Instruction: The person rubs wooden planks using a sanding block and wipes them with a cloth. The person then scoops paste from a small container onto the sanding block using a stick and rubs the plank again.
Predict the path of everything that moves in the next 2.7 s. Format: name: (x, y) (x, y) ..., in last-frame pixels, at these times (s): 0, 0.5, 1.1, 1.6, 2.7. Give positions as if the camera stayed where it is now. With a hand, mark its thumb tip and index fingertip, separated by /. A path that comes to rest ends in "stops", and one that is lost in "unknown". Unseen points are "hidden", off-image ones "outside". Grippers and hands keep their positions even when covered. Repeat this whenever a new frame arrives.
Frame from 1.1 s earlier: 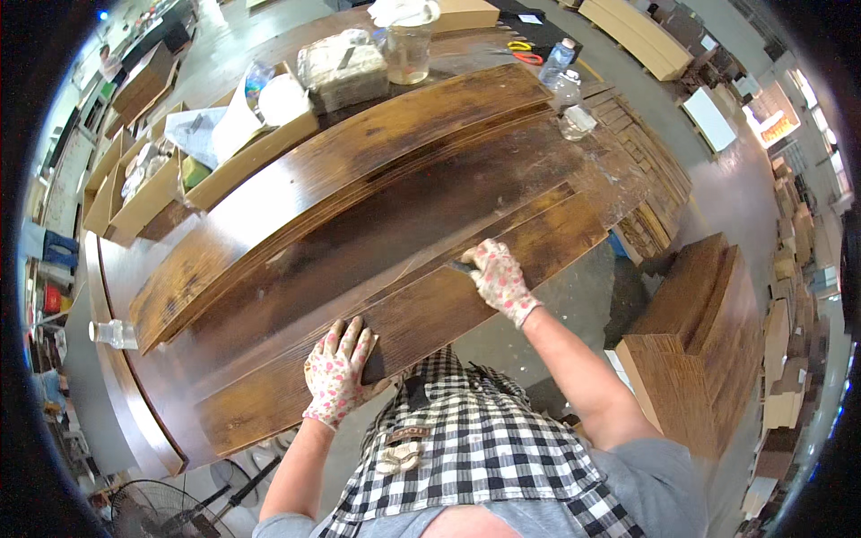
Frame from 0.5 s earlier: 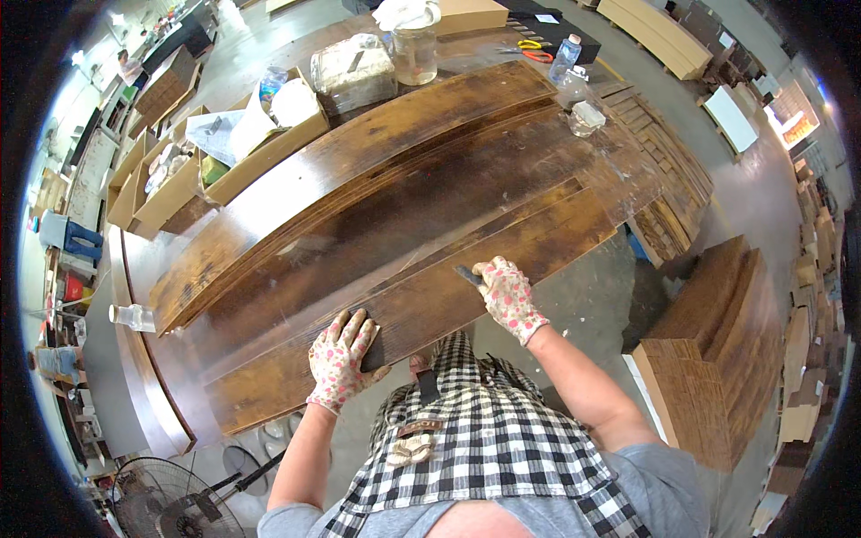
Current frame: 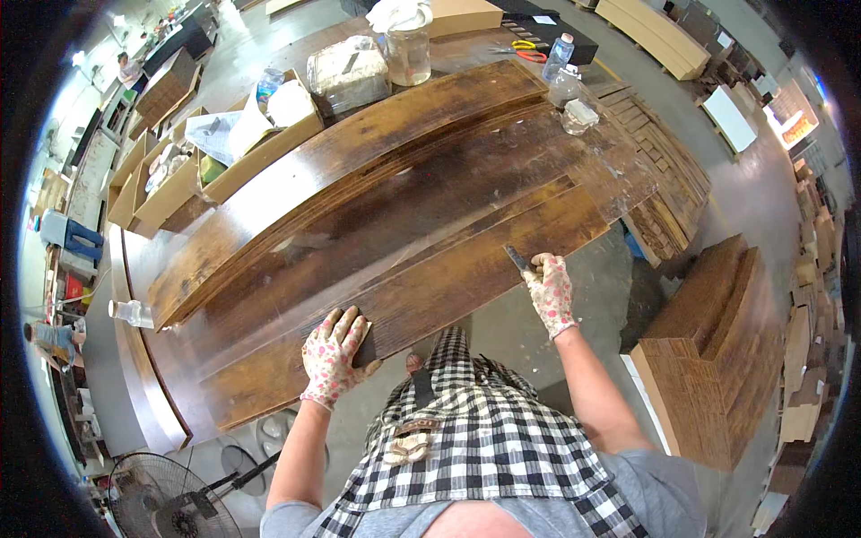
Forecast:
dark sanding block: (362, 348) (362, 346) (370, 349) (229, 393) (224, 391)
left hand: (372, 364)/(362, 322) (374, 365)/(364, 322) (372, 367)/(367, 331) (222, 379)/(213, 366) (214, 379)/(208, 369)
right hand: (524, 273)/(530, 265) (512, 252)/(510, 245) (427, 297)/(422, 290) (418, 305)/(419, 289) (428, 298)/(426, 288)

